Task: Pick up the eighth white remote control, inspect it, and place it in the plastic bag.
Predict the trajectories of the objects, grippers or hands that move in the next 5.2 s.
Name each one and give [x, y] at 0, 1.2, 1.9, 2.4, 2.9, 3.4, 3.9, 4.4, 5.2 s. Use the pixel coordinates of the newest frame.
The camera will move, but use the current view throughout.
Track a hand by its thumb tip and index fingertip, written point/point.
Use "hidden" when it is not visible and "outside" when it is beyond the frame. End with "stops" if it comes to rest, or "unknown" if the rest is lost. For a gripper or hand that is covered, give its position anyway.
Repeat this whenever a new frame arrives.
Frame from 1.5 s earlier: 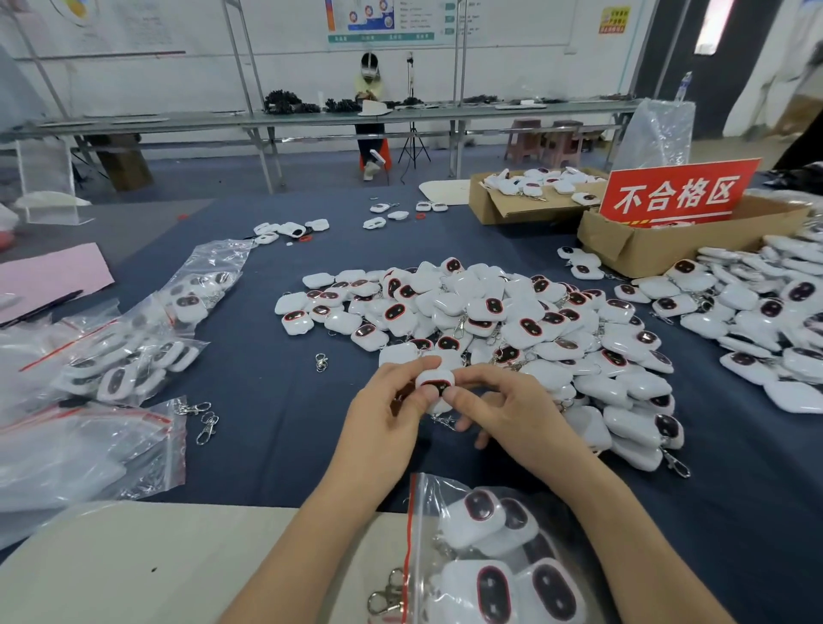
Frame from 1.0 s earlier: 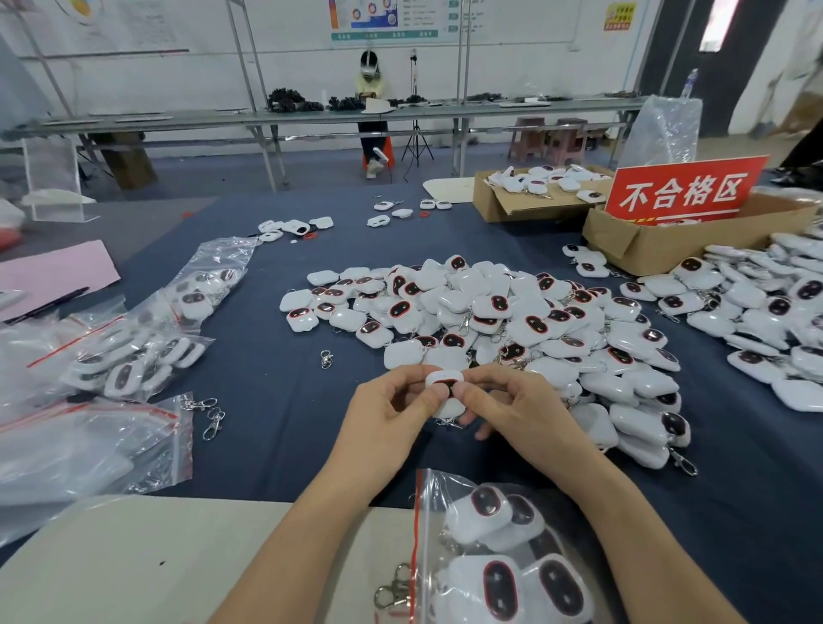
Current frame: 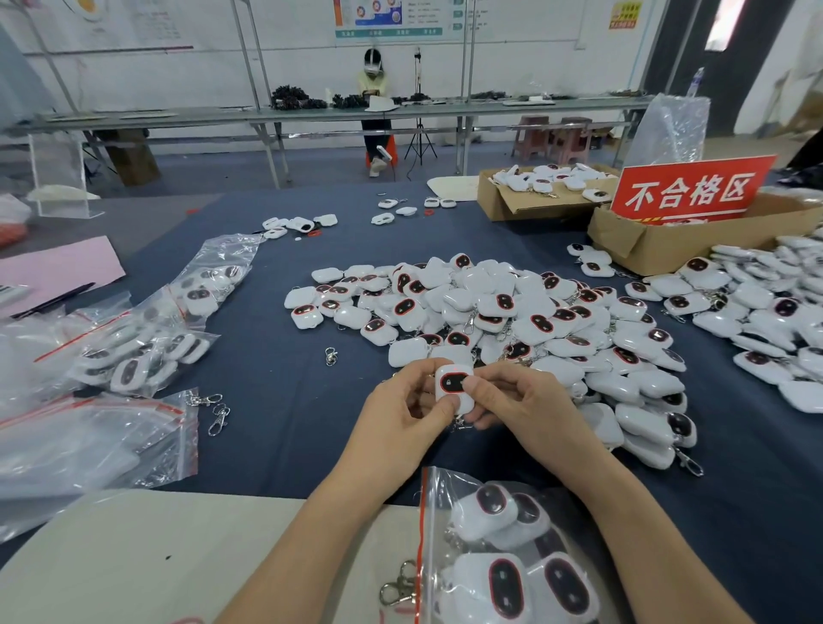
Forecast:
white remote control with dark oval panel: [454, 387] [454, 382] [455, 377] [450, 378] [447, 379] [449, 380] [458, 372] [464, 372] [447, 386]
left hand: [458, 397]/[462, 369] [450, 388]/[456, 374] [444, 380]/[457, 368] [442, 374]/[458, 366] [422, 373]/[448, 373] [440, 378]/[455, 367] [446, 375]/[456, 362] [445, 371]/[454, 360] [441, 390]/[441, 381]
right hand: [462, 380]/[457, 381] [470, 386]/[464, 373] [468, 385]/[468, 371] [458, 389]/[456, 365] [453, 383]/[458, 363] [458, 390]/[465, 378] [465, 384]/[467, 363] [465, 393]/[462, 368] [460, 397]/[460, 376]

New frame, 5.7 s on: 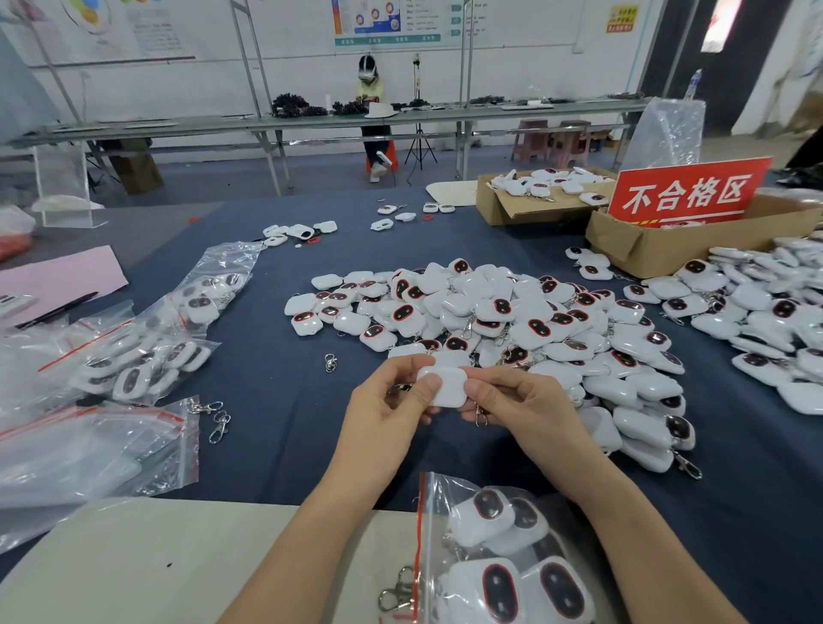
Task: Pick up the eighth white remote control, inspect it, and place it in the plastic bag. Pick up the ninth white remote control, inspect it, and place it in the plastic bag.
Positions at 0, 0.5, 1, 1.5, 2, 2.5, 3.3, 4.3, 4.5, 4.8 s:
white remote control with dark oval panel: [442, 386] [395, 361] [399, 528] [434, 528] [508, 552] stops
white remote control with dark oval panel: [406, 351] [406, 351] [406, 351] [406, 351] [406, 351] [406, 351] [441, 380] [453, 394] stops
left hand: [431, 376]/[435, 360] [406, 362]/[426, 349] [407, 543]/[421, 479] [424, 544]/[438, 512] [430, 539]/[459, 547] [405, 407]/[405, 372] [437, 382]/[433, 352] [451, 386]/[462, 384] [459, 400]/[463, 386] [457, 401]/[464, 384]
right hand: [466, 384]/[458, 372] [469, 373]/[449, 364] [426, 474]/[419, 479] [427, 466]/[422, 478] [429, 455]/[424, 469] [467, 383]/[460, 359] [454, 382]/[445, 381] [460, 386]/[455, 374] stops

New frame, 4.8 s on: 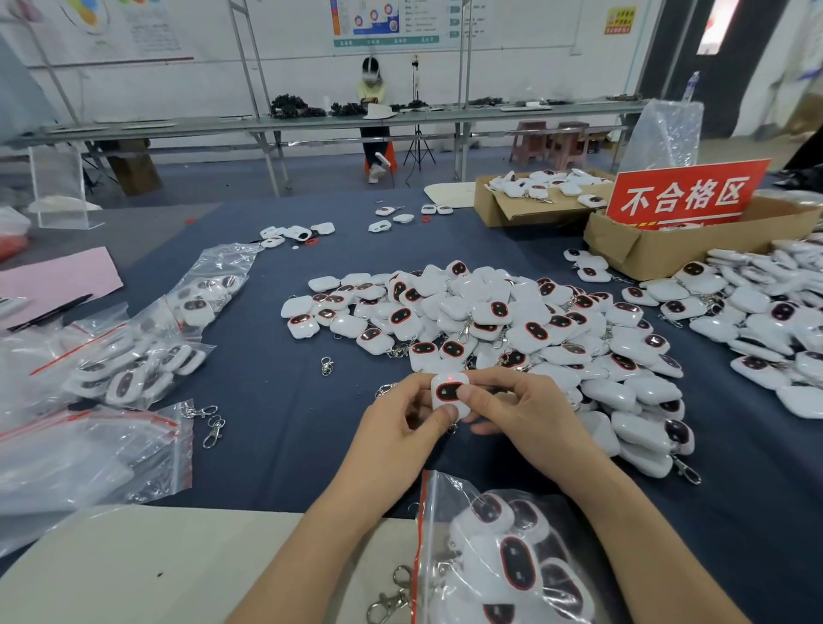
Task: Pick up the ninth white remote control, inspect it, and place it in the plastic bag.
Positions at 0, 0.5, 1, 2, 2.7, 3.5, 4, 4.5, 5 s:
left hand: [454, 405]/[461, 388] [448, 387]/[446, 372] [450, 395]/[455, 381] [444, 394]/[444, 393] [430, 374]/[453, 374] [437, 390]/[435, 360] [437, 389]/[431, 390] [438, 391]/[431, 391] [444, 399]/[444, 387]
right hand: [456, 389]/[452, 382] [462, 388]/[454, 374] [465, 394]/[459, 383] [457, 398]/[455, 380] [448, 406]/[436, 380] [457, 400]/[449, 368] [453, 400]/[456, 386] [460, 395]/[460, 389] [463, 389]/[456, 374]

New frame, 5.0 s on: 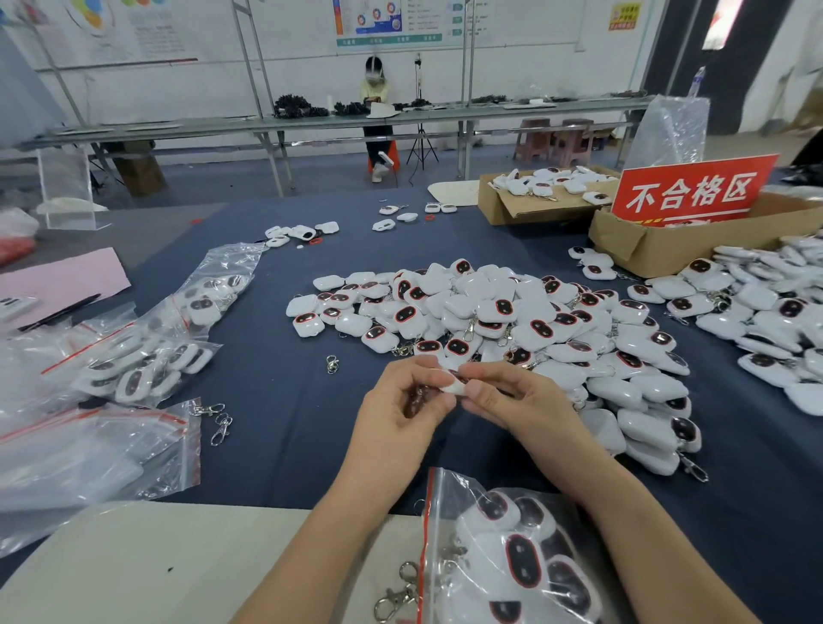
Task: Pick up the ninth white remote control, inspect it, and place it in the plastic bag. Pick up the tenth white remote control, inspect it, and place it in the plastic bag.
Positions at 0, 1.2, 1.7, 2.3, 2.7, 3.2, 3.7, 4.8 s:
white remote control with dark oval panel: [451, 385] [458, 394] [413, 408] [463, 508] [494, 513] stops
white remote control with dark oval panel: [449, 369] [449, 369] [449, 369] [449, 369] [449, 369] [459, 369] [454, 387] [459, 395]
left hand: [449, 397]/[449, 385] [442, 408]/[453, 388] [393, 413]/[399, 390] [433, 506]/[439, 542] [394, 431]/[404, 475] [457, 369]/[450, 359] [452, 375]/[455, 357] [456, 389]/[466, 370]
right hand: [469, 387]/[461, 372] [470, 409]/[467, 387] [465, 389]/[450, 383] [432, 462]/[435, 478] [436, 418]/[434, 434] [479, 378]/[478, 359] [463, 387]/[456, 386] [466, 389]/[463, 386]

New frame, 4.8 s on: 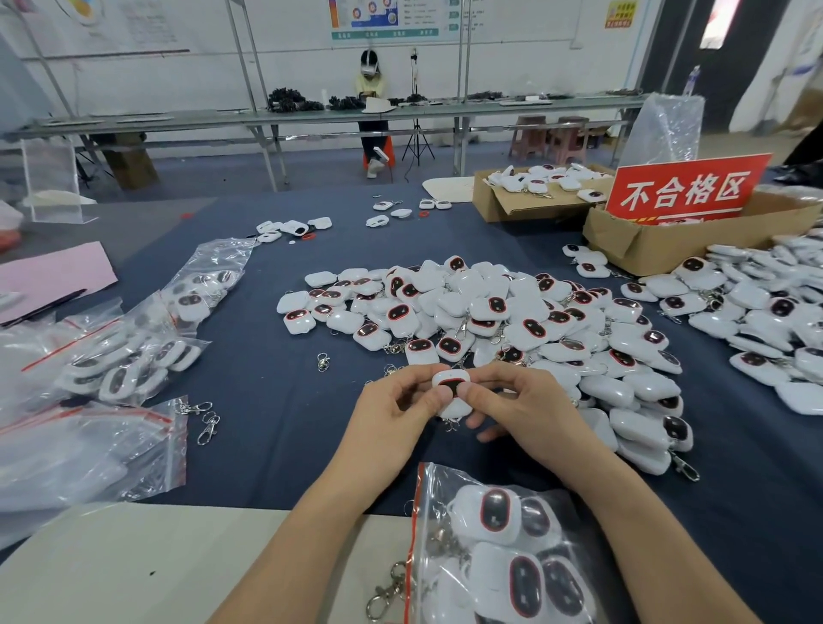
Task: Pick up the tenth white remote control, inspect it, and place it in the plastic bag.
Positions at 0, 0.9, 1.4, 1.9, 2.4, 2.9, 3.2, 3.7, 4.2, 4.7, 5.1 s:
white remote control with dark oval panel: [451, 394] [458, 378] [454, 385] [444, 384] [445, 385] [449, 384] [454, 384] [440, 383] [447, 389] [458, 380] [458, 387]
right hand: [458, 387]/[455, 384] [471, 385]/[464, 372] [474, 387]/[470, 379] [459, 388]/[455, 361] [462, 385]/[459, 371] [469, 380]/[467, 373] [466, 389]/[465, 383] [462, 384]/[457, 372] [460, 390]/[461, 377] [476, 372]/[466, 350] [468, 388]/[469, 374]

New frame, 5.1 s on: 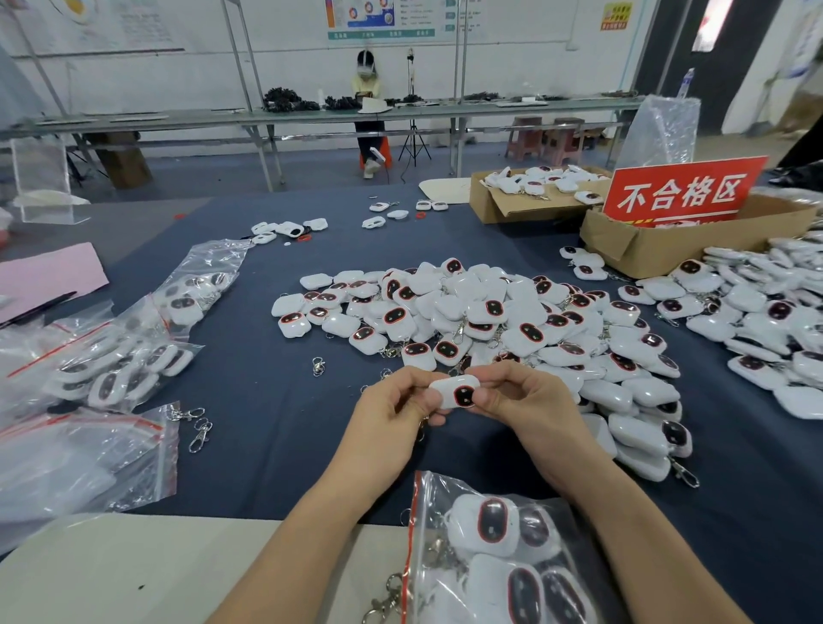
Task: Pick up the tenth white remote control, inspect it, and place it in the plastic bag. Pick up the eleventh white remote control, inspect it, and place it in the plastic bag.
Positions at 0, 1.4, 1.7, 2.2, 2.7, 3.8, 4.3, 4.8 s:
white remote control with dark oval panel: [455, 392] [453, 381] [399, 383] [442, 524] [508, 554] [507, 572] stops
white remote control with dark oval panel: [417, 355] [417, 355] [417, 355] [417, 355] [417, 355] [422, 356] [452, 392] [454, 395]
clear zip bag with red seal: [502, 556] [502, 556] [502, 556] [514, 574] [520, 568] [501, 557] stops
left hand: [430, 393]/[452, 387] [439, 388]/[449, 368] [379, 380]/[389, 363] [407, 530]/[414, 528] [431, 528]/[454, 540] [435, 358]/[425, 339] [447, 389]/[457, 379] [448, 388]/[459, 380]
right hand: [465, 394]/[466, 380] [476, 387]/[471, 379] [467, 385]/[451, 389] [410, 487]/[425, 500] [406, 471]/[418, 494] [466, 375]/[454, 361] [460, 387]/[441, 371] [460, 387]/[443, 376]

